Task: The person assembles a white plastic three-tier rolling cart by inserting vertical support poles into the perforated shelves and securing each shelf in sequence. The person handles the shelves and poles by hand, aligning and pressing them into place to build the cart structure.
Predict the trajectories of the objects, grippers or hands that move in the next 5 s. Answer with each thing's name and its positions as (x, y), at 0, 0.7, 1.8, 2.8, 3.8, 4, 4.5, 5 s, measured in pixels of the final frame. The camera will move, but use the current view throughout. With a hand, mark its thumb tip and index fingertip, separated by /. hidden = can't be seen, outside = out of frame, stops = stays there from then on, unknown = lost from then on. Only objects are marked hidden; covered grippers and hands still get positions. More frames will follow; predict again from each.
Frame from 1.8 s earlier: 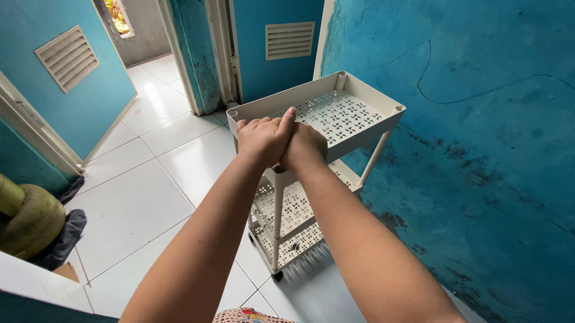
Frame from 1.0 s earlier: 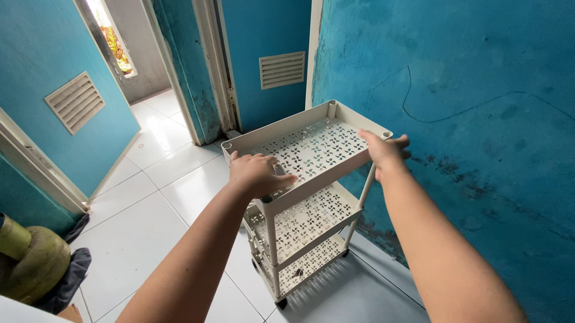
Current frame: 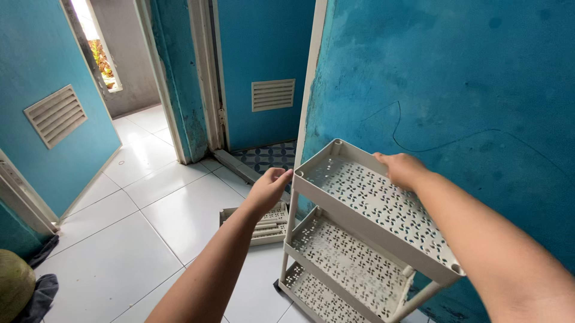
white three-tier rolling cart: (355, 242) (360, 248) (361, 234) (377, 248) (374, 260) stops
left hand: (290, 172)/(283, 173) (313, 166)/(312, 178) (296, 171)/(306, 176) (311, 151)/(320, 142) (215, 219)/(220, 218) (203, 240)/(208, 238) (215, 251)/(219, 249) (225, 265)/(225, 248)
right hand: (391, 172)/(375, 154) (300, 182)/(304, 186) (305, 175)/(314, 181) (333, 152)/(317, 137) (224, 219)/(224, 215) (241, 249)/(240, 248) (244, 255)/(244, 250) (243, 255)/(245, 249)

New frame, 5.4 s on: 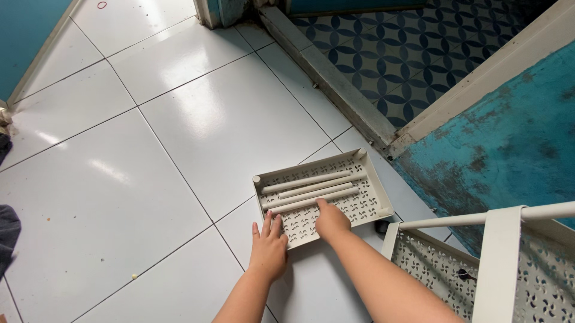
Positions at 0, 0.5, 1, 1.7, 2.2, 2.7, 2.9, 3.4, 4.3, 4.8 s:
white three-tier rolling cart: (494, 269) (494, 269) (494, 269) (494, 269) (494, 269) (494, 269) (494, 269) (464, 202) (487, 221) (504, 231)
white perforated shelf tray: (322, 198) (323, 198) (309, 212) (309, 238) stops
white support pole: (314, 201) (324, 216) (316, 222) outside hidden hidden hidden hidden hidden hidden
left hand: (287, 252)/(281, 240) (295, 254)/(282, 213) (294, 265)/(257, 231) (312, 259)/(295, 225) unknown
right hand: (324, 217)/(319, 199) (312, 217)/(307, 213) (319, 224)/(312, 216) (337, 275)/(339, 266) unknown

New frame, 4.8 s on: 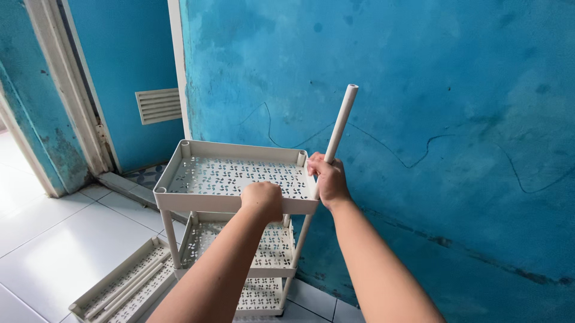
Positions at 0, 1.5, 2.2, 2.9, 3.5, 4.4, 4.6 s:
white three-tier rolling cart: (238, 229) (251, 234) stops
white perforated shelf tray: (126, 285) (126, 285) (126, 285) (126, 285) (130, 280) (114, 281) (114, 281)
white support pole: (334, 142) (312, 146) stops
white support pole: (130, 291) (130, 291) (130, 291) (130, 291) (139, 296) (92, 253) (71, 225)
left hand: (271, 213)/(272, 201) (287, 203)/(289, 169) (100, 299)/(95, 289) outside outside/(102, 320) (74, 297)/(70, 292) (84, 274)/(83, 264)
right hand: (312, 157)/(313, 170) (295, 197)/(321, 180) (144, 311)/(143, 305) (142, 315)/(140, 310) (128, 320)/(134, 313) (102, 281)/(106, 268) (76, 258)/(83, 262)

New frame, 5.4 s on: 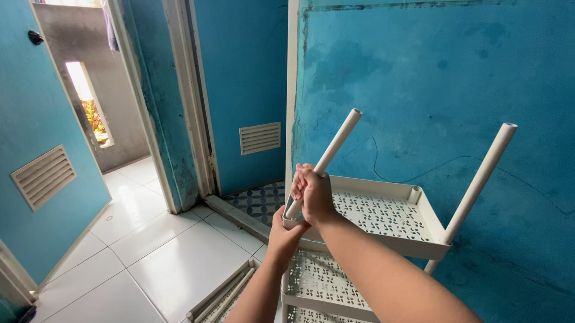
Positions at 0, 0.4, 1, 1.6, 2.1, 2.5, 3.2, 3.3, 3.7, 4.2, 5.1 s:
white three-tier rolling cart: (355, 260) (353, 260) (357, 262) (355, 257) (355, 258) (353, 262) (356, 263) (357, 265) (337, 278) stops
white support pole: (323, 163) (302, 158) (299, 156) (296, 159) (295, 159) (298, 158) (299, 161) (299, 163) (304, 154) stops
left hand: (310, 221)/(287, 206) (315, 219)/(300, 205) (316, 219)/(296, 210) (317, 225)/(296, 210) (321, 224)/(303, 208) (321, 227)/(304, 208) (317, 227)/(305, 216) (317, 226)/(306, 215) (305, 299)/(292, 274) outside outside
right hand: (300, 166)/(308, 183) (281, 174)/(280, 187) (278, 173)/(292, 186) (284, 171)/(284, 186) (276, 180)/(296, 190) (278, 172)/(291, 189) (285, 175)/(285, 195) (287, 176)/(285, 193) (276, 259)/(290, 231) outside/(235, 321) (237, 313)/(241, 304)

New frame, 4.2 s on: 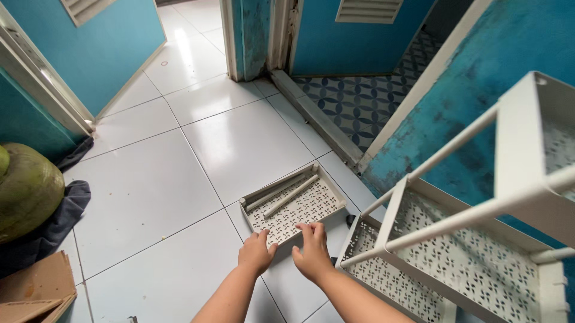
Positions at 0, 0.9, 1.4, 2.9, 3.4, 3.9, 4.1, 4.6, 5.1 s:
white three-tier rolling cart: (467, 238) (467, 238) (467, 238) (467, 238) (467, 238) (429, 215) (420, 213) (424, 215) (435, 217)
white support pole: (291, 196) (297, 196) (303, 207) (555, 245) outside outside outside outside outside
left hand: (276, 246)/(267, 232) (275, 229)/(260, 210) (278, 228)/(259, 206) (440, 241)/(419, 176) outside outside outside outside outside
right hand: (295, 249)/(298, 225) (288, 206)/(293, 199) (294, 210)/(299, 218) (553, 246)/(523, 272) outside outside outside outside outside

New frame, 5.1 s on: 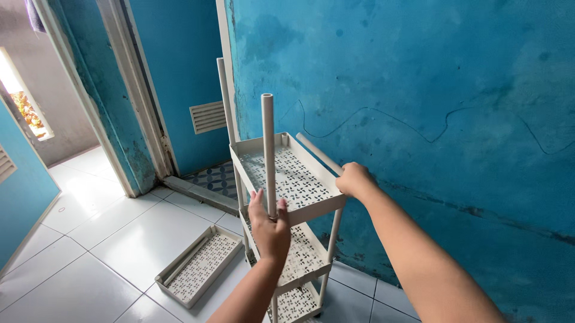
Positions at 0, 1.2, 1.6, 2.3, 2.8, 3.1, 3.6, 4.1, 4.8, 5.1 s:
white three-tier rolling cart: (287, 224) (271, 232) (285, 223) (309, 230) stops
white support pole: (331, 163) (306, 180) (317, 188) (304, 130) (250, 129) (245, 130) (236, 131) (237, 137) stops
left hand: (281, 201)/(256, 188) (210, 175)/(194, 178) (226, 171)/(235, 181) (240, 174)/(252, 183) (241, 174)/(253, 178) (239, 173)/(254, 181) (238, 172)/(254, 181) (240, 176)/(255, 182) stops
right hand: (343, 182)/(342, 176) (290, 190)/(309, 183) (293, 193)/(320, 191) (285, 138)/(289, 155) (232, 135)/(240, 153) (228, 145)/(233, 156) (224, 154)/(240, 158) (222, 156)/(233, 166) (220, 163)/(227, 177) (220, 158)/(237, 168)

